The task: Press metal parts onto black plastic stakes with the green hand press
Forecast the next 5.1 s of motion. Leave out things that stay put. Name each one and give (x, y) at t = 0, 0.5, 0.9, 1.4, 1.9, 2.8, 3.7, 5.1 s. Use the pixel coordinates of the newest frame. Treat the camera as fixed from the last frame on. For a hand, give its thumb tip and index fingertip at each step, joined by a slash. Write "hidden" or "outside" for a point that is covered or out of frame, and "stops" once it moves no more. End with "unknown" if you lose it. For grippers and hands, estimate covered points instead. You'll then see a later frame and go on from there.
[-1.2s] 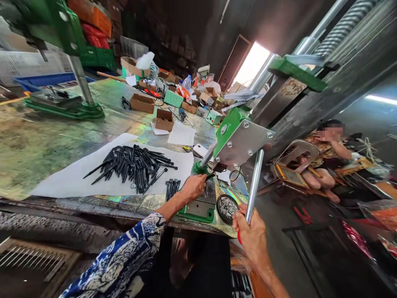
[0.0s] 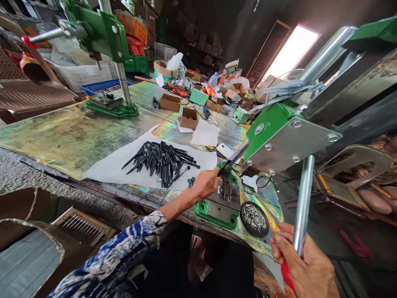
steel press lever with red knob: (303, 207) (302, 210) (303, 209) (302, 210) (355, 235) (363, 240) stops
black plastic stake: (221, 171) (198, 186) (197, 188) hidden hidden hidden hidden hidden
black plastic stake: hidden hidden hidden (182, 170) (182, 175) (177, 188) (178, 186) (178, 185)
left hand: (218, 179)/(217, 177) (193, 193)/(193, 188) (193, 190)/(192, 187) (181, 176)/(183, 174) (183, 180)/(182, 182) (184, 194)/(181, 192) stops
right hand: (272, 231)/(277, 226) (273, 231)/(277, 227) (274, 231)/(276, 228) (274, 232)/(275, 227) outside/(323, 258) (256, 225)/(252, 223) (258, 223)/(253, 223) (262, 218)/(261, 223)

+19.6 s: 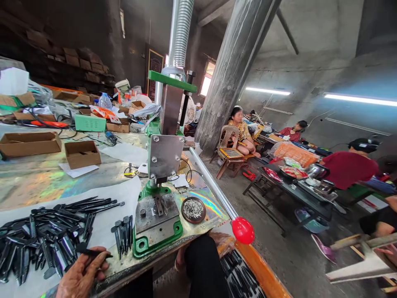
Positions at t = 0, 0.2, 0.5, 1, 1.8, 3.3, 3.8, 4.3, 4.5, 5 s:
steel press lever with red knob: (215, 188) (215, 188) (215, 188) (215, 188) (215, 188) (215, 188) (210, 189) (205, 190) (203, 191) (199, 188)
black plastic stake: hidden (91, 263) (113, 274) (132, 273) (130, 274) (150, 199) (153, 199) (158, 198) (161, 195) (163, 194)

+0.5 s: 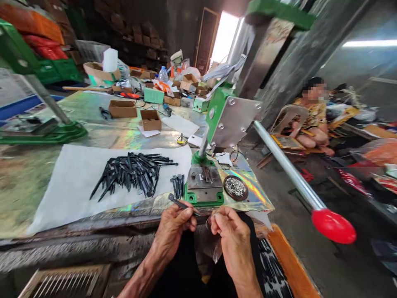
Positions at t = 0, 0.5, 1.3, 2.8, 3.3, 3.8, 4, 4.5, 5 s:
steel press lever with red knob: (292, 170) (292, 170) (292, 170) (292, 170) (280, 169) (272, 169) (269, 169) (260, 166) (261, 163)
black plastic stake: (183, 205) (194, 211) (192, 211) (201, 163) (203, 164) (207, 165) (210, 164) (211, 163) (213, 162)
left hand: (197, 209)/(192, 208) (201, 211)/(199, 212) (203, 214)/(200, 214) (204, 169)/(205, 169) (204, 171)/(206, 171) (206, 171)/(208, 171) (206, 172)/(209, 171) stops

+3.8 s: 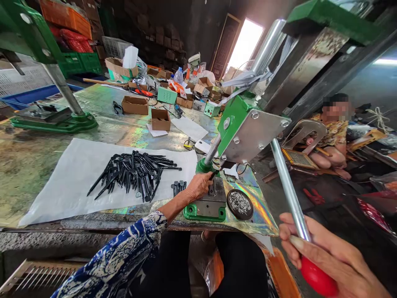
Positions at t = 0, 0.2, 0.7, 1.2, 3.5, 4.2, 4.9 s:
steel press lever with red knob: (289, 196) (284, 194) (272, 188) (272, 181) (277, 192) (330, 205) (319, 207)
black plastic stake: (212, 175) (216, 174) (217, 174) (219, 173) (171, 194) stops
black plastic stake: hidden hidden hidden hidden (152, 180) (161, 180) (163, 190)
left hand: (210, 182)/(213, 182) (211, 183)/(214, 182) (212, 185)/(215, 181) (213, 185)/(217, 182) (154, 191)/(157, 189) (163, 187)/(161, 186) (167, 195)/(166, 193)

